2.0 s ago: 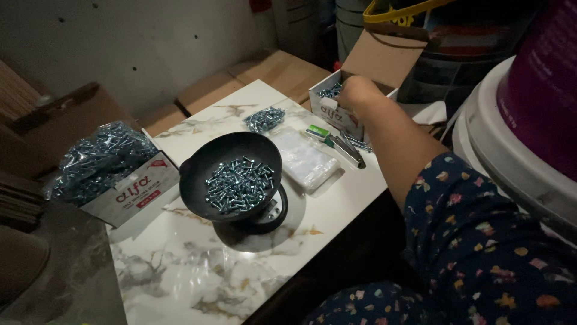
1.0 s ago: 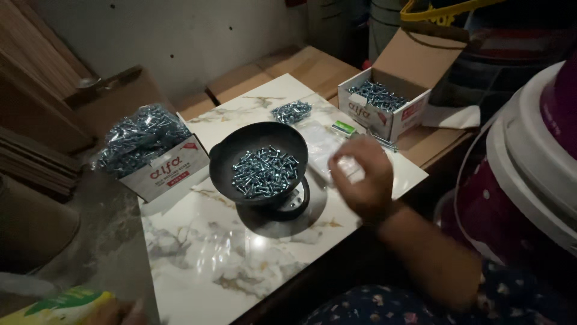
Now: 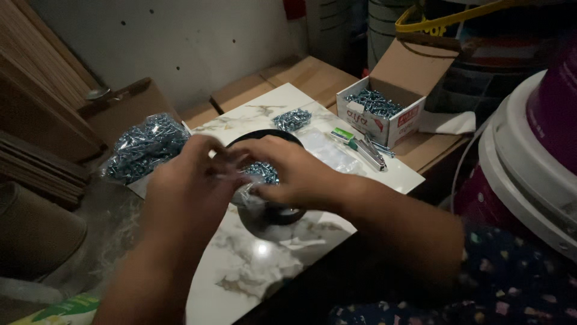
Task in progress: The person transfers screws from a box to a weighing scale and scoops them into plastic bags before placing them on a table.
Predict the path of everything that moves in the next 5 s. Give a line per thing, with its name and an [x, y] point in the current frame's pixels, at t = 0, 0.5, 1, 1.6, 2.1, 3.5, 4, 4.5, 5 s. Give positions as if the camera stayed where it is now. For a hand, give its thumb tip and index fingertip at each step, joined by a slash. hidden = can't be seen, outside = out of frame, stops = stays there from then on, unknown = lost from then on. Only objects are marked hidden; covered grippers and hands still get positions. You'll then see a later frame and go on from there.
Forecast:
small clear plastic bag: [243, 188] [243, 160] [242, 161] [216, 162] [225, 168] [251, 168] [251, 170] [250, 169] [236, 146]
bunch of silver-blue screws: [261, 172] [261, 172] [261, 172] [247, 183] [245, 183] [237, 120] [235, 127] [261, 181] [256, 174]
left hand: [246, 179]/[220, 156] [228, 136]/[227, 143] [234, 139]/[235, 137] [191, 148]/[196, 134] [199, 153]/[213, 137] [248, 154]/[251, 156] [252, 151]/[250, 150] [250, 157]/[254, 151] [215, 132]/[229, 109]
right hand: [257, 190]/[229, 155] [251, 138]/[245, 120] [244, 136]/[244, 134] [254, 191]/[245, 170] [253, 180]/[246, 166] [222, 92]/[225, 104] [218, 93]/[226, 105] [219, 111]/[221, 123] [224, 108]/[231, 108]

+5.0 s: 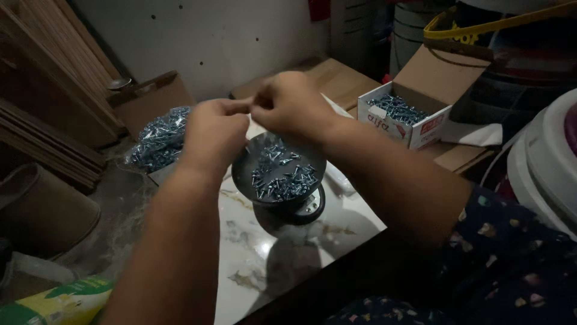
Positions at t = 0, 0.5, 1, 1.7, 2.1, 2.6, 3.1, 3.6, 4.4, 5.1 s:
small clear plastic bag: [262, 144] [254, 157] [256, 159] [255, 166] [261, 164] [261, 160] [261, 160] [262, 161] [233, 133] [255, 158]
bunch of silver-blue screws: [281, 173] [264, 171] [265, 172] [288, 137] [287, 113] [256, 96] [263, 173] [265, 174] [236, 148] [259, 170]
left hand: [242, 129]/[257, 107] [237, 145]/[246, 123] [233, 147]/[245, 130] [240, 145]/[249, 127] [247, 143]/[254, 129] [261, 135]/[266, 140] [254, 134]/[262, 135] [257, 141]/[260, 136] [204, 101]/[220, 80] [236, 136]/[242, 115]
right hand: [252, 106]/[258, 105] [264, 209]/[277, 188] [261, 193]/[277, 197] [276, 116]/[279, 125] [279, 93]/[279, 101] [249, 61]/[250, 78] [235, 76]/[240, 91] [230, 102]/[236, 118] [258, 171]/[257, 163] [265, 203]/[284, 197]

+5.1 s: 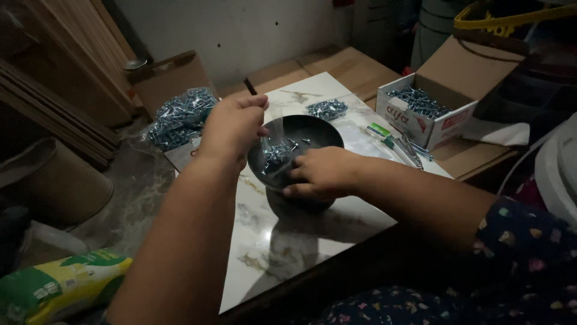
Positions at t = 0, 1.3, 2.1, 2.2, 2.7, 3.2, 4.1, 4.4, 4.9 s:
small clear plastic bag: [275, 143] [282, 150] [283, 145] [284, 145] [282, 143] [262, 130] [275, 143] stops
bunch of silver-blue screws: [278, 155] [293, 69] [283, 158] [284, 157] [283, 153] [263, 139] [275, 153] stops
left hand: [258, 118]/[264, 98] [271, 118]/[286, 107] [281, 116]/[291, 112] [281, 114]/[290, 110] [276, 110]/[282, 104] [248, 98]/[248, 84] [256, 122]/[259, 104] [254, 127]/[257, 105] [256, 127]/[262, 105]
right hand: [283, 189]/[301, 185] [294, 40]/[293, 57] [268, 57]/[268, 81] [270, 56]/[269, 79] [268, 67]/[265, 78] [283, 148]/[285, 145] [281, 196]/[290, 174] [282, 194]/[293, 191] [287, 148]/[293, 157]

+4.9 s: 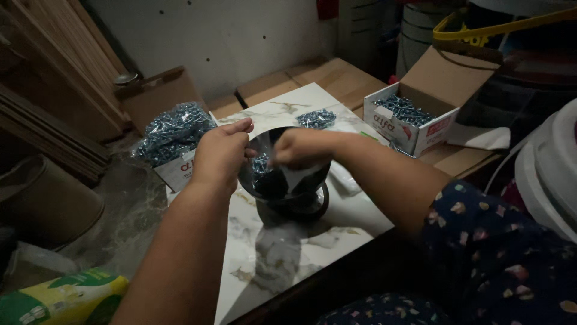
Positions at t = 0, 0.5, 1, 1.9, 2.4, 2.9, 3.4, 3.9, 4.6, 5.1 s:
small clear plastic bag: [261, 157] [266, 161] [265, 161] [251, 153] [253, 154] [252, 156] [256, 162] [257, 163] [255, 158] [290, 92]
bunch of silver-blue screws: [261, 165] [266, 168] [266, 170] [253, 161] [255, 163] [254, 162] [256, 169] [257, 169] [256, 165] [290, 99]
left hand: [245, 143]/[250, 120] [254, 143]/[272, 130] [257, 132]/[269, 123] [236, 136]/[236, 118] [236, 140]/[237, 117] [237, 143]/[237, 121] [240, 146]/[241, 123] [245, 140]/[261, 126] [234, 150]/[254, 121] [251, 126]/[250, 98]
right hand: [276, 162]/[283, 170] [255, 66]/[263, 82] [245, 70]/[249, 88] [299, 170]/[305, 169] [274, 190]/[279, 183] [266, 196]/[294, 204] [257, 151]/[281, 163] [232, 55]/[232, 87] [272, 176]/[247, 140] [287, 57]/[298, 60]

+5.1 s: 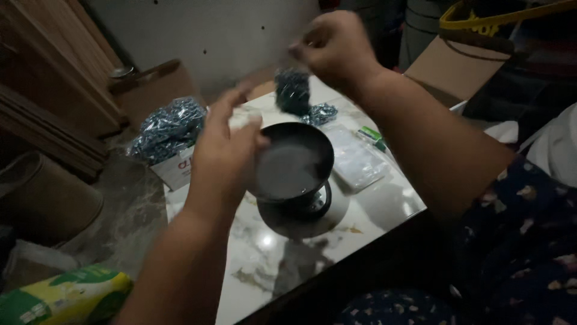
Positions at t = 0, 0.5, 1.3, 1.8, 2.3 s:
small clear plastic bag: [292, 83] [300, 104] [301, 116] stops
bunch of silver-blue screws: [292, 90] [298, 109] [301, 116] stops
left hand: [252, 120]/[250, 90] [287, 281]/[295, 266] [306, 267]/[313, 252] [300, 270]/[305, 257] [314, 280]/[315, 258]
right hand: [289, 46]/[300, 49] [306, 84]/[307, 88] [364, 135]/[356, 148] [351, 157]/[353, 154] [372, 178]/[369, 177]

